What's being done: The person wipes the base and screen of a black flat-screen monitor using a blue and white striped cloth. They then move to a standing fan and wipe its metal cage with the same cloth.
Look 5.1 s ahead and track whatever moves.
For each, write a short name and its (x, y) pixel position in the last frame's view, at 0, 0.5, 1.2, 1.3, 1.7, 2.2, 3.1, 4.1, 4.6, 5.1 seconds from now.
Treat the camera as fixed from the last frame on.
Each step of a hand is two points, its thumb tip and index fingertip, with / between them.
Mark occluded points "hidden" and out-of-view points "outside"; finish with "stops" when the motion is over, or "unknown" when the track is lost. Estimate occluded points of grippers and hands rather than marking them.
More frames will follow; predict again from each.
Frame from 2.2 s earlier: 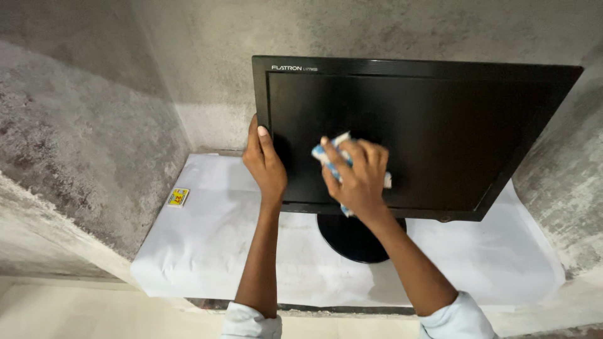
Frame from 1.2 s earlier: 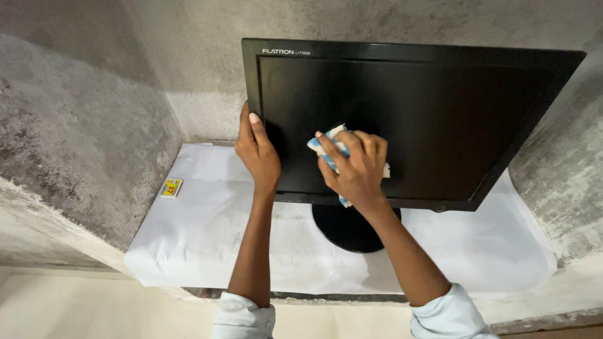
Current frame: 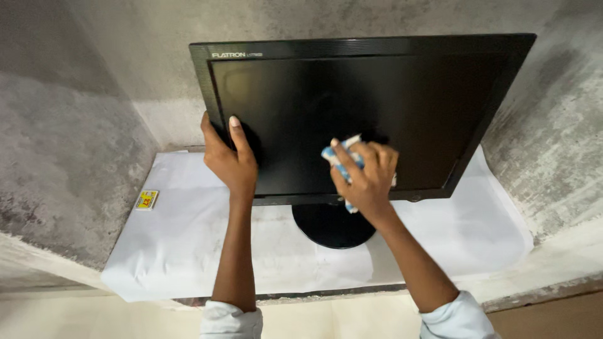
blue and white striped cloth: (351, 163) (366, 169) (377, 167) (381, 169) (394, 164) (409, 167) (392, 179) (281, 101) (477, 102) (327, 175)
left hand: (233, 119)/(210, 108) (233, 120)/(210, 108) (232, 118)/(208, 108) (232, 118)/(208, 107) (231, 118)/(210, 107) (232, 119)/(210, 108) (233, 117)/(210, 108) (218, 125)/(219, 113) (219, 127)/(219, 114) (226, 144)/(231, 128)
right hand: (334, 162)/(333, 145) (350, 169)/(351, 152) (362, 166)/(364, 147) (367, 169)/(369, 152) (381, 164)/(385, 147) (398, 162)/(405, 147) (385, 177)/(391, 158) (268, 120)/(260, 89) (468, 104)/(487, 73) (320, 188)/(313, 167)

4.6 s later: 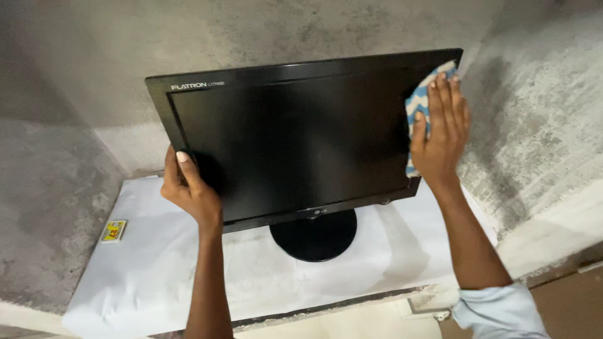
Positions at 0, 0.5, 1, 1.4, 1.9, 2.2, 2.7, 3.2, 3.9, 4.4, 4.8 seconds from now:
blue and white striped cloth: (427, 108) (297, 189) (264, 224) (234, 214) (227, 210) (223, 205) (202, 177) (176, 125) (230, 228) (296, 222) (339, 215)
left hand: (181, 153)/(180, 139) (190, 169)/(196, 151) (205, 214)/(231, 202) (215, 232)/(235, 217) (216, 232)/(236, 217) (213, 230)/(236, 216) (210, 227)/(231, 212) (206, 226)/(231, 211) (221, 228)/(240, 221) (212, 227)/(236, 219) (245, 228)/(256, 218)
right hand: (420, 111)/(432, 82) (292, 203)/(282, 183) (252, 239)/(236, 230) (226, 226)/(217, 217) (225, 219)/(213, 208) (222, 213)/(212, 204) (202, 184)/(188, 171) (170, 123)/(156, 111) (226, 236)/(216, 226) (293, 222)/(282, 214) (341, 213)/(332, 203)

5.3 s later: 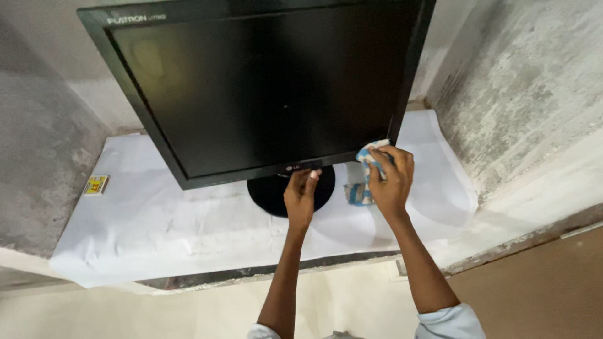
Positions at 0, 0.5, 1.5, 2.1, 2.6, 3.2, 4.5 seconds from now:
blue and white striped cloth: (367, 169) (400, 127) (313, 33) (267, 30) (413, 29) (418, 88) (264, 194)
left hand: (314, 171)/(313, 167) (332, 194)/(327, 186) outside outside/(128, 14) outside/(125, 9) outside/(127, 13) (134, 17)/(144, 27)
right hand: (371, 164)/(371, 151) (408, 110)/(412, 97) outside outside outside (441, 45)/(444, 28) (299, 175)/(306, 178)

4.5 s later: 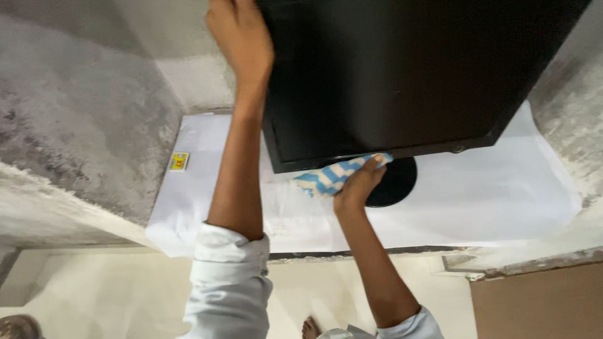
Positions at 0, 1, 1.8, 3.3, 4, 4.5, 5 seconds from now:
blue and white striped cloth: (337, 176) (312, 65) (313, 163) (545, 66) outside (376, 1) (359, 1)
left hand: outside/(243, 0) outside (242, 18)/(260, 5) (252, 93)/(262, 119) (260, 96)/(266, 110) (269, 92)/(263, 94) (266, 93)/(272, 112)
right hand: (379, 158)/(379, 162) outside (284, 164)/(278, 145) (556, 49)/(572, 23) outside outside outside

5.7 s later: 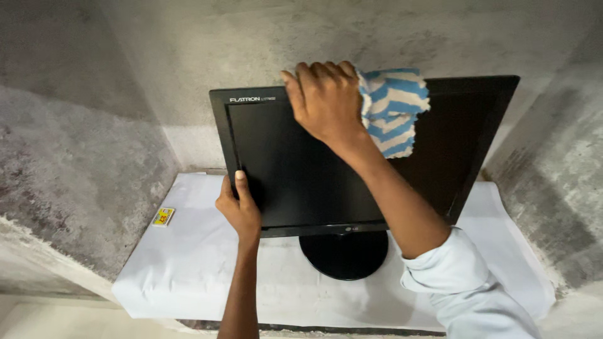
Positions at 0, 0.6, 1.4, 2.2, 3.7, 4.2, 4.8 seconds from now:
blue and white striped cloth: (389, 108) (505, 119) (330, 137) (426, 183) (398, 204) (377, 223) (393, 203)
left hand: (239, 170)/(246, 183) (238, 172)/(245, 181) (235, 178)/(244, 189) (232, 178)/(241, 191) (233, 179)/(243, 195) (233, 180)/(243, 195) (235, 184)/(244, 198)
right hand: (288, 75)/(302, 80) (435, 92)/(441, 70) (267, 145)/(252, 120) (375, 194)/(372, 174) (358, 202)/(360, 183) (350, 212)/(348, 193) (365, 193)/(365, 173)

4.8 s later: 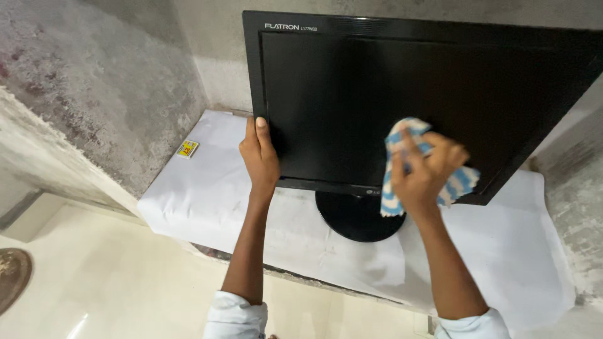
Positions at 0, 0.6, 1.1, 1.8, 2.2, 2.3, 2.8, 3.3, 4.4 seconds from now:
blue and white striped cloth: (421, 169) (343, 193) (375, 196) (488, 215) (441, 207) (441, 203) (438, 209) (428, 210) (321, 239)
left hand: (260, 121)/(268, 137) (261, 146)/(272, 161) (260, 147)/(264, 166) (266, 148)/(268, 170) (277, 149)/(279, 169) (279, 148)/(281, 168) (278, 147)/(285, 162) (275, 136)/(283, 147) (302, 201)/(319, 193)
right hand: (393, 154)/(398, 133) (297, 186)/(288, 170) (332, 191)/(322, 178) (467, 205)/(475, 191) (476, 195)/(469, 188) (471, 193)/(462, 186) (463, 193)/(464, 195) (456, 196)/(457, 195) (360, 210)/(333, 210)

